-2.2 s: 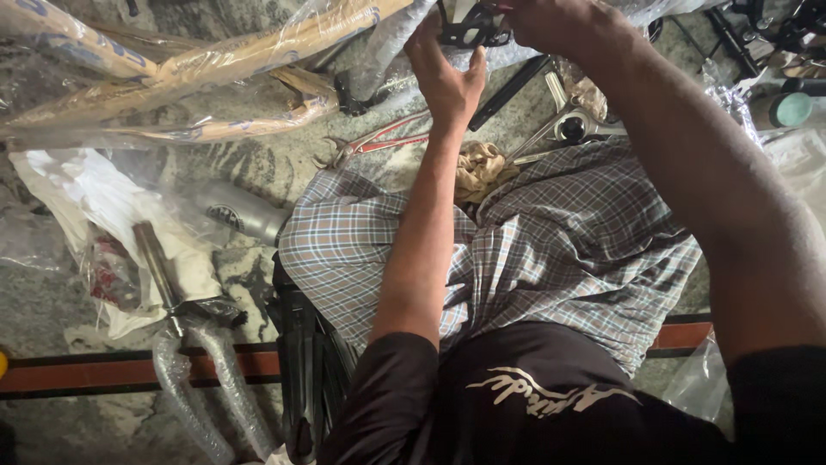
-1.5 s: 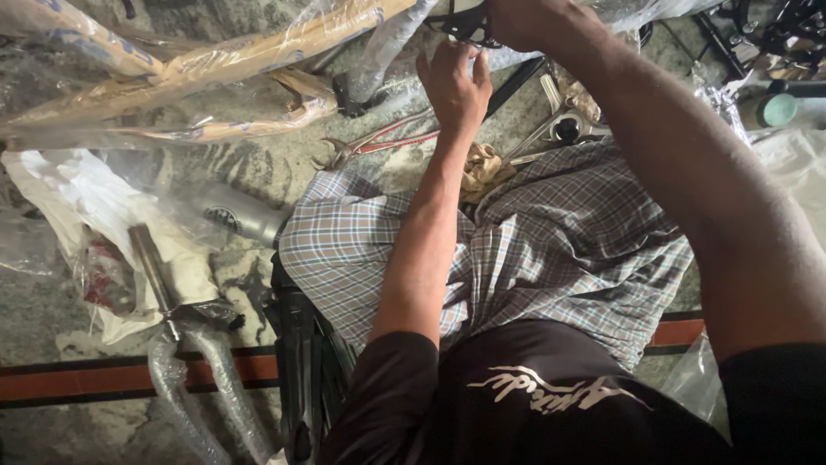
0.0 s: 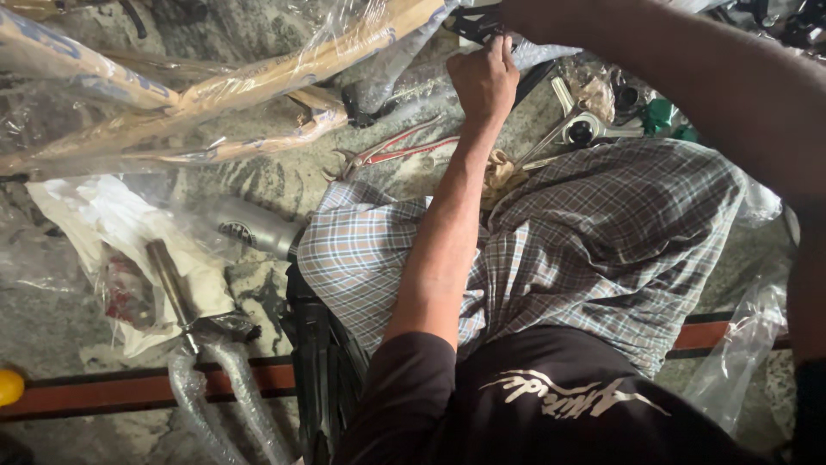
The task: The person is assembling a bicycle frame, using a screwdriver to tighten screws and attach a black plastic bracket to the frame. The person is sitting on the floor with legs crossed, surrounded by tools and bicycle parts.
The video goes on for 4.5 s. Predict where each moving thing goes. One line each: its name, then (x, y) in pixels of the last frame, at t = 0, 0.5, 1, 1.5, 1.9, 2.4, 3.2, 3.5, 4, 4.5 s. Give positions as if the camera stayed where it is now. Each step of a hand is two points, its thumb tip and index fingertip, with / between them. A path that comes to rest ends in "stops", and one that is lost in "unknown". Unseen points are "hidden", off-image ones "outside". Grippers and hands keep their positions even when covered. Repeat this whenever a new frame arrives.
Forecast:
black plastic bottle cage bracket: (478, 23) (476, 25) (476, 24) (484, 26) (484, 20) (483, 31) (486, 24) (497, 26) (501, 37) (501, 37)
left hand: (508, 39)/(503, 44) (510, 37)/(504, 49) (511, 41)/(507, 48) (514, 40)/(509, 47) (510, 44)/(508, 48) (507, 64)/(482, 55) (508, 36)/(498, 36) (504, 46)/(498, 29) (511, 40)/(501, 33) (518, 43)/(506, 40)
right hand: (514, 28)/(520, 29) (512, 19)/(522, 25) (513, 31)/(520, 29) (529, 32)/(534, 32) (515, 14)/(518, 33) (512, 33)/(517, 26) (510, 24)/(517, 35) (519, 27)/(513, 21) (495, 32)/(507, 44) (510, 37)/(521, 38)

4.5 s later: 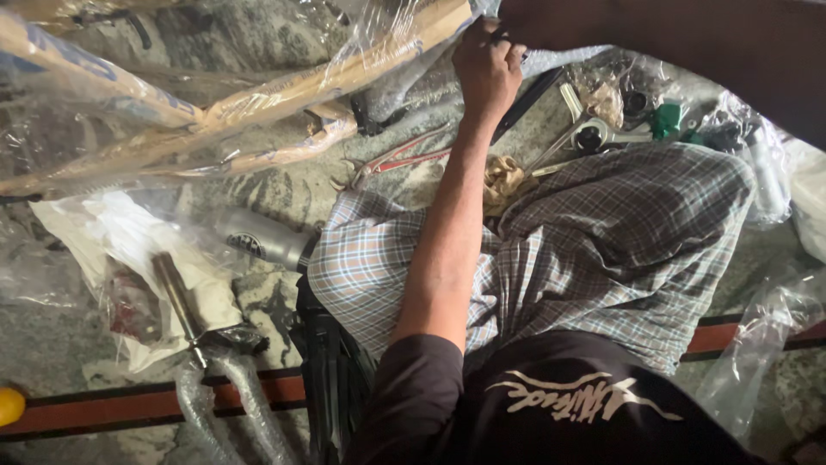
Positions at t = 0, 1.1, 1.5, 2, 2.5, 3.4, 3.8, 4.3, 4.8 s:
black plastic bottle cage bracket: (506, 39) (498, 30) (499, 29) (494, 27) hidden hidden (498, 28) (501, 38) (504, 47)
left hand: (523, 44)/(511, 42) (496, 53)/(499, 29) (519, 45)/(505, 46) (508, 48)/(502, 45) (497, 56)/(491, 28) (511, 55)/(502, 54) (518, 48)/(513, 42) (509, 53)/(505, 47) (490, 55)/(499, 38)
right hand: (512, 38)/(523, 40) (537, 46)/(540, 42) (519, 40)/(539, 43) (511, 43)/(508, 32) (483, 50)/(498, 41) (496, 42)/(508, 35) (521, 15)/(530, 19) (503, 44)/(501, 32) (515, 42)/(503, 35)

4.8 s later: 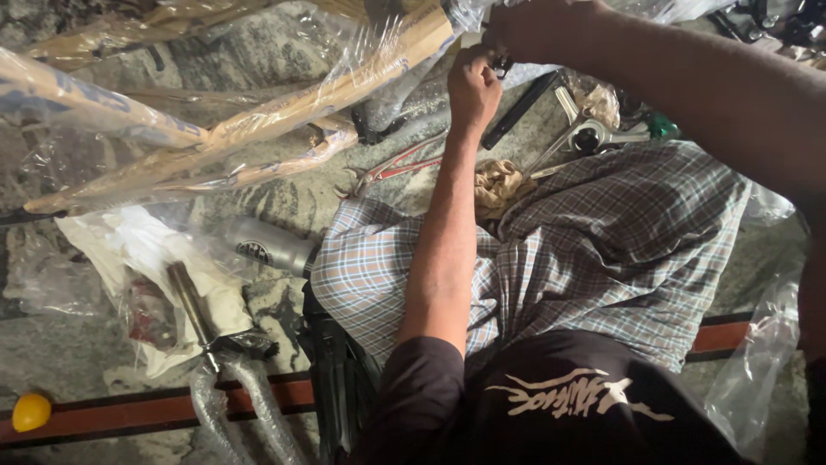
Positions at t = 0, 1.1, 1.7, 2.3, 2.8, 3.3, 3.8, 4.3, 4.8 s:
left hand: (485, 67)/(493, 50) (496, 63)/(492, 61) (486, 67)/(493, 41) (498, 63)/(496, 57) (493, 70)/(490, 51) (505, 70)/(495, 56) stops
right hand: (508, 53)/(497, 47) (506, 54)/(506, 40) (488, 32)/(505, 47) (497, 68)/(500, 43) (492, 43)/(501, 45) (513, 45)/(512, 33) (509, 47)/(505, 37) (504, 53)/(498, 31) (498, 51)/(496, 39)

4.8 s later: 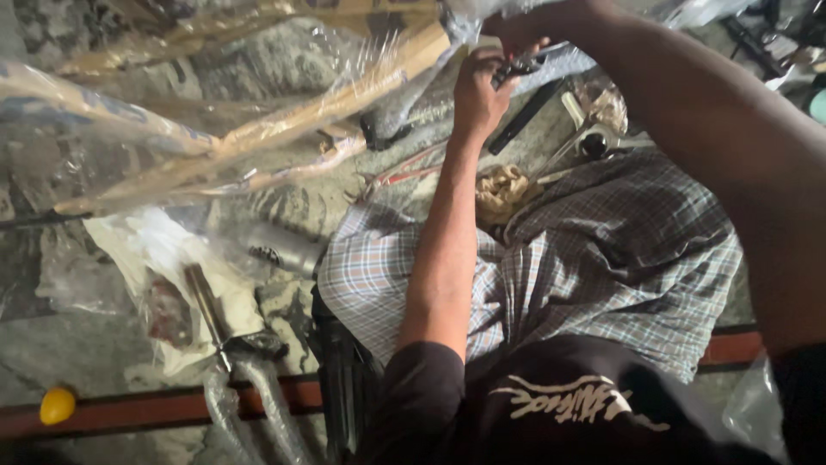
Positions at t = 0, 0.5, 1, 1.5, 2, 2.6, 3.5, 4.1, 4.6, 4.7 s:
right hand: (508, 59)/(507, 47) (504, 61)/(505, 50) (510, 64)/(512, 47) (505, 49)/(515, 48) (491, 70)/(523, 55) (510, 56)/(509, 50) (504, 66)/(498, 41) (507, 67)/(505, 50) (512, 60)/(510, 37) (507, 65)/(494, 38)

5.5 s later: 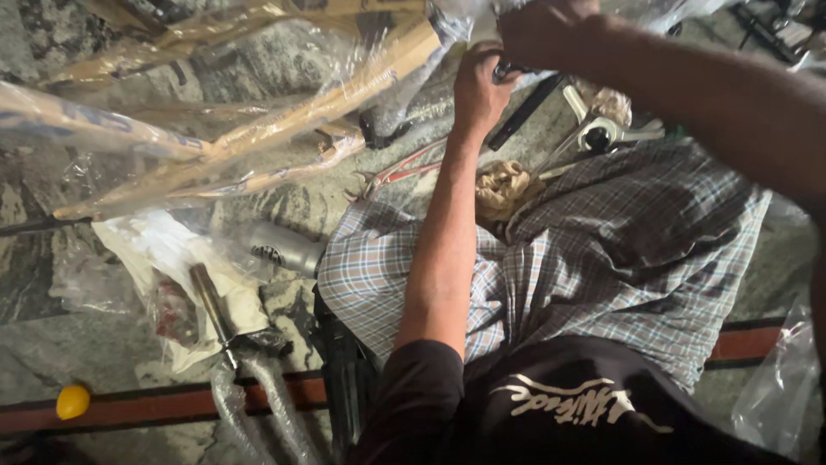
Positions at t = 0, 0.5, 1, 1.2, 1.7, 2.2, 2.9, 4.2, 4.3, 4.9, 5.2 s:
right hand: (507, 57)/(496, 20) (501, 69)/(508, 61) (512, 49)/(496, 32) (504, 52)/(491, 31) (504, 54)/(508, 48) (509, 66)/(514, 60) (530, 32)/(530, 40) (511, 43)/(507, 31) (515, 44)/(509, 34) (526, 55)/(516, 48) (514, 57)/(494, 49)

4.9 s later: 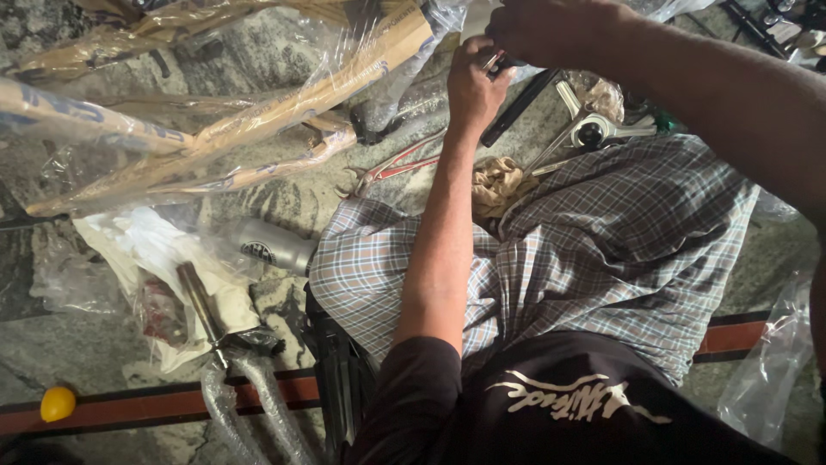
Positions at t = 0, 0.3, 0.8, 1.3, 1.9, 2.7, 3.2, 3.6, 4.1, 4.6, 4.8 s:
black plastic bottle cage bracket: (505, 61) (501, 63) (502, 67) (511, 63) (498, 76) stops
red-handled screwdriver: hidden hidden hidden hidden hidden hidden (474, 9) (485, 13) (481, 21) (523, 26) (543, 28)
left hand: (513, 69)/(493, 44) (511, 70)/(500, 49) (509, 74)/(499, 56) (505, 75)/(506, 53) (458, 52)/(457, 40) (470, 66)/(464, 61) (467, 72)/(456, 59) (461, 79)/(459, 64) stops
right hand: (519, 50)/(509, 42) (507, 52)/(487, 44) (500, 53)/(500, 44) (505, 44)/(493, 25) (491, 53)/(500, 45) (497, 33)/(498, 31) (494, 35)/(503, 24) (488, 33)/(503, 24) (490, 32)/(496, 32) (520, 9)/(524, 22) (569, 13)/(563, 33)

